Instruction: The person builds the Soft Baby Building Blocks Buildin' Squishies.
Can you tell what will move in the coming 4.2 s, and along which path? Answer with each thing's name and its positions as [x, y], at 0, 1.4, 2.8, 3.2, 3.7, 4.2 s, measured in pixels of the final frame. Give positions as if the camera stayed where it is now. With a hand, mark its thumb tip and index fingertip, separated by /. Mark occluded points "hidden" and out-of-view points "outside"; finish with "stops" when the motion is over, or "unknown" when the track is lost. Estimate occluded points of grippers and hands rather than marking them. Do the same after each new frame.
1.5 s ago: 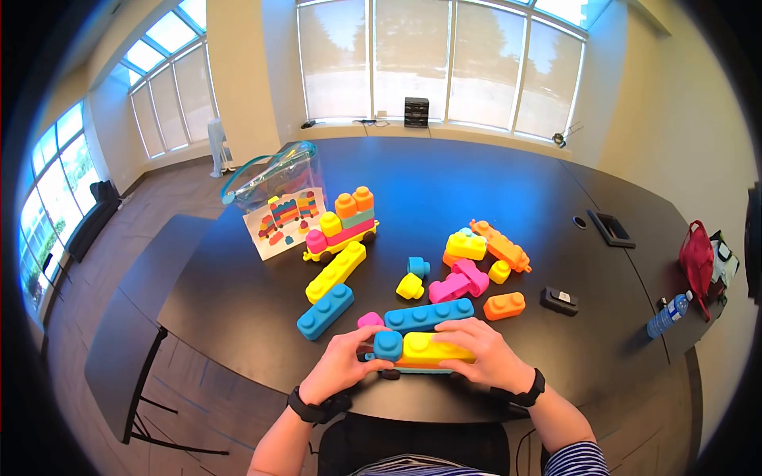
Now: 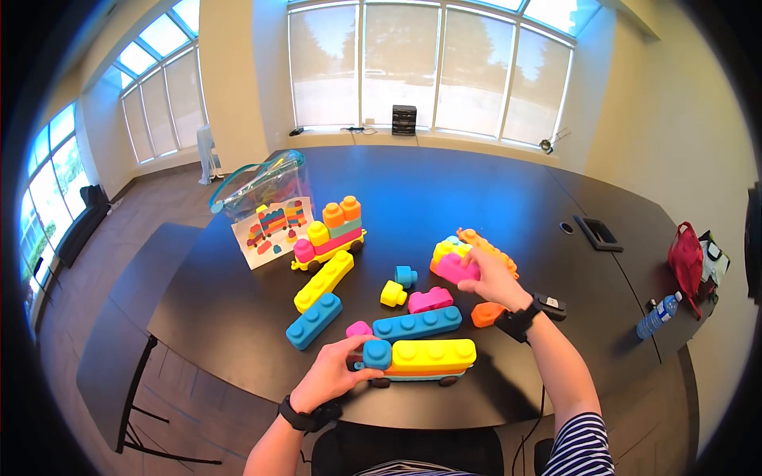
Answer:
light blue wagon with stacked blocks: [417, 370] [401, 371] [394, 373] [392, 373] [392, 375] [378, 374]
pink two-stud block: [457, 269] [370, 346] [364, 345] [362, 345] [363, 346] [345, 345]
pink two-stud block: [430, 300] [430, 300] [425, 344] [424, 348] [425, 349] [406, 346]
left hand: [383, 375]/[380, 340] [364, 377]/[361, 336] [362, 370]/[356, 331] [360, 369]/[354, 329] [361, 370]/[355, 330] [341, 369]/[339, 332]
right hand: [458, 286]/[465, 265] [442, 294]/[429, 273] [429, 361]/[430, 345] [429, 365]/[427, 349] [434, 363]/[427, 349] [475, 301]/[473, 274]

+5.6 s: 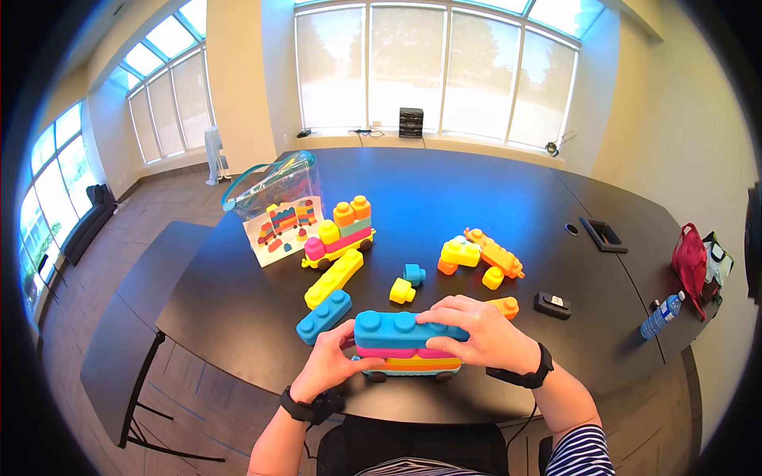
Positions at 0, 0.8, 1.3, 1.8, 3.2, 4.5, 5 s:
light blue wagon with stacked blocks: [411, 368] [422, 367] [451, 365] [446, 362] [444, 363] [440, 369] [436, 371]
pink two-stud block: [385, 352] [399, 353] [434, 352] [421, 351] stops
pink two-stud block: [436, 353] [447, 353] [481, 349] [473, 349] [476, 351] [470, 352] [465, 353]
blue four-stud block: [411, 331] [425, 333] [462, 332] [452, 332] [455, 333] [441, 343] [434, 346]
blue three-stud block: [324, 315] [324, 315] [329, 312] [378, 315] [364, 318] stops
long yellow four-stud block: [333, 278] [333, 278] [340, 273] [393, 281] stops
orange one-stud block: [446, 265] [446, 265] [446, 265] [446, 265] [459, 287] [416, 312] [408, 325]
yellow two-stud block: [461, 252] [461, 252] [461, 252] [461, 252] [470, 276] hidden [474, 282]
left hand: [384, 363]/[378, 325] [382, 368]/[374, 306] [335, 330]/[329, 281] [374, 334]/[384, 286] [417, 365]/[411, 329] stops
right hand: [431, 346]/[421, 321] [442, 345]/[437, 324] [478, 342]/[472, 322] [471, 339]/[454, 315] [468, 290]/[467, 267] [419, 335]/[409, 296] [409, 344]/[403, 310]

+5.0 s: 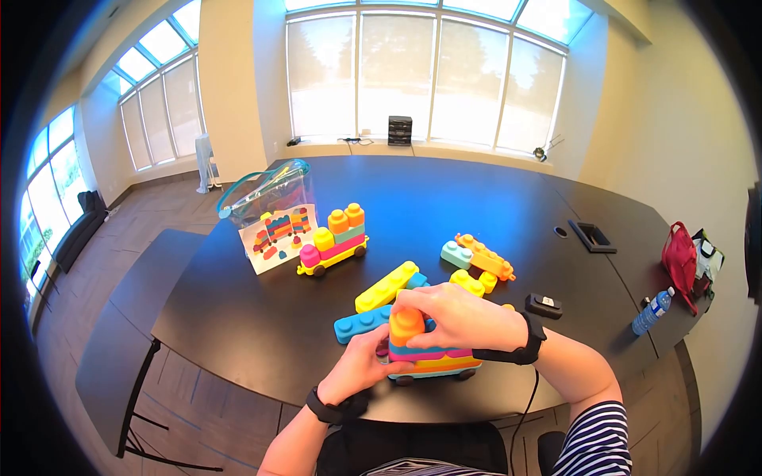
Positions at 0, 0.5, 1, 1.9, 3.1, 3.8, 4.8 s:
light blue wagon with stacked blocks: [433, 370] [435, 369] [433, 367] [435, 359] [401, 249] [405, 240] [401, 239]
pink two-stud block: [417, 356] [420, 358] [415, 357] [411, 341] [387, 234] [389, 218] [385, 218]
pink two-stud block: [461, 352] [471, 350] [467, 352] [470, 339] [420, 228] [417, 222] [420, 221]
blue four-stud block: [431, 346] [449, 334] [447, 334] [446, 317] [405, 215] [404, 205] [404, 205]
orange one-stud block: [407, 325] [403, 328] [405, 327] [397, 304] [376, 209] [381, 191] [376, 189]
left hand: [412, 368]/[407, 332] [409, 357]/[398, 309] [407, 345]/[401, 305] [401, 378]/[392, 324] [339, 232]/[323, 199] [334, 249]/[325, 231] [341, 250]/[317, 221]
right hand: [408, 343]/[401, 312] [505, 313]/[510, 279] [464, 384]/[461, 343] [464, 363]/[465, 323] [428, 229]/[426, 192] [409, 220]/[410, 199] [463, 220]/[468, 201]

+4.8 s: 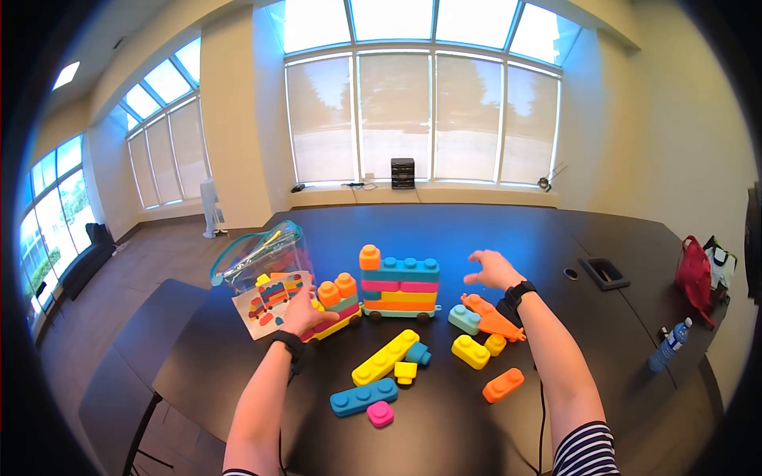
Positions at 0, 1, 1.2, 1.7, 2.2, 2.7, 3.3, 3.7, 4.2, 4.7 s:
blue three-stud block: [363, 397] [377, 392] [382, 385] [375, 388] [371, 383] [366, 394] [408, 428] [403, 428] [396, 432] [395, 432]
orange wheeled wagon base: [493, 319] [459, 343] [459, 344] [458, 340] [408, 436] [413, 438] [416, 449] [411, 449] [408, 452] [406, 453]
light blue two-stud block: [464, 319] [449, 363] stops
pink one-stud block: [380, 413] [386, 412] [394, 404] stops
left hand: [337, 318]/[312, 288] [383, 420]/[375, 363] [390, 409]/[377, 358] [366, 415]/[350, 371] [355, 403]/[351, 380] [353, 421]/[346, 392] [394, 446]/[396, 414] [386, 446]/[394, 415] [376, 444]/[387, 419] [375, 446]/[387, 420]
right hand: [465, 282]/[470, 259] [453, 339]/[449, 320] [466, 354]/[455, 331] [466, 351]/[465, 333] [426, 442]/[402, 417] [452, 432]/[438, 389] [442, 435]/[429, 407] [438, 432]/[425, 410] [450, 412]/[443, 392] [423, 380]/[397, 361]

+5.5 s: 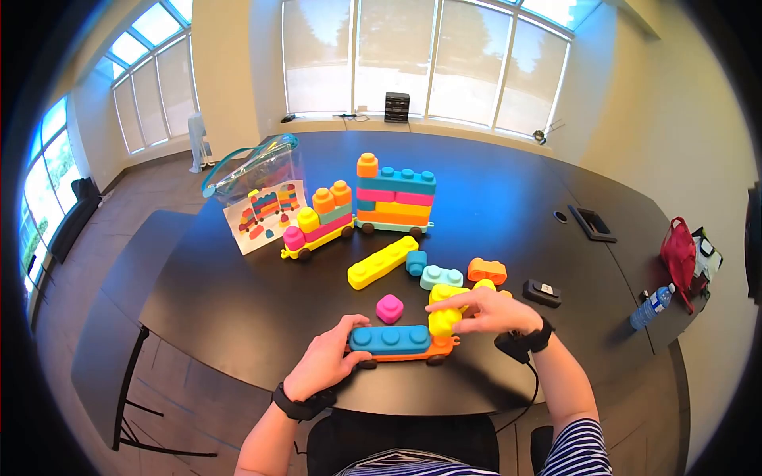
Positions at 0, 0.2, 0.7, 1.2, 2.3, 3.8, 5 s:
yellow one-stud block: [444, 321] [445, 330] [443, 337] [444, 339] hidden [440, 339] [440, 351]
orange two-stud block: [504, 301] [504, 301] [504, 301] [504, 301] [504, 301] [493, 309] [432, 330]
orange two-stud block: [486, 271] [486, 271] [486, 271] [486, 271] [389, 317] [374, 333] [376, 333]
right hand: [455, 333]/[429, 310] [454, 338]/[436, 317] [449, 345]/[430, 325] [452, 343]/[437, 317] [400, 333]/[392, 310] [503, 315]/[494, 292] [443, 344]/[434, 317]

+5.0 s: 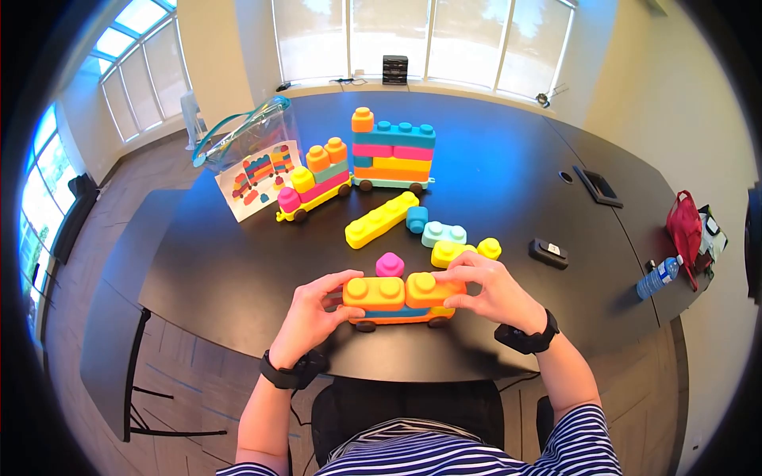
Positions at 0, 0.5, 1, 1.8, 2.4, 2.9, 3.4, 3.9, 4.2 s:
blue three-stud block: [388, 314] [385, 314] [376, 314] [382, 313] [383, 313] [387, 314] [386, 315] [376, 316] [360, 316]
yellow two-stud block: [451, 253] [451, 253] [451, 253] [454, 256] [451, 225] [385, 258] [371, 287] [359, 287] [340, 288]
orange wheeled wagon base: [399, 320] [396, 320] [387, 321] [398, 317] [398, 318] [398, 320] [395, 322] [389, 322] [375, 323]
orange two-stud block: [435, 289] [430, 292] [418, 292] [430, 288] [431, 287] [429, 298] [413, 295] [421, 294] [402, 293]
orange two-stud block: [374, 293] [369, 294] [357, 294] [369, 292] [371, 292] [372, 295] [365, 301] [359, 308] [341, 308]
left hand: [362, 313]/[362, 273] [357, 313]/[358, 273] [346, 313]/[347, 275] [358, 313]/[357, 275] [362, 319]/[358, 276] [364, 319]/[358, 274] [362, 316]/[357, 266] [351, 317]/[347, 273] [333, 317]/[328, 281]
right hand: [447, 304]/[436, 275] [440, 305]/[427, 279] [430, 306]/[416, 280] [466, 269]/[468, 245] [461, 241]/[468, 217] [402, 277]/[404, 244] [390, 301]/[378, 271] [407, 267]/[381, 235] [423, 262]/[409, 238]

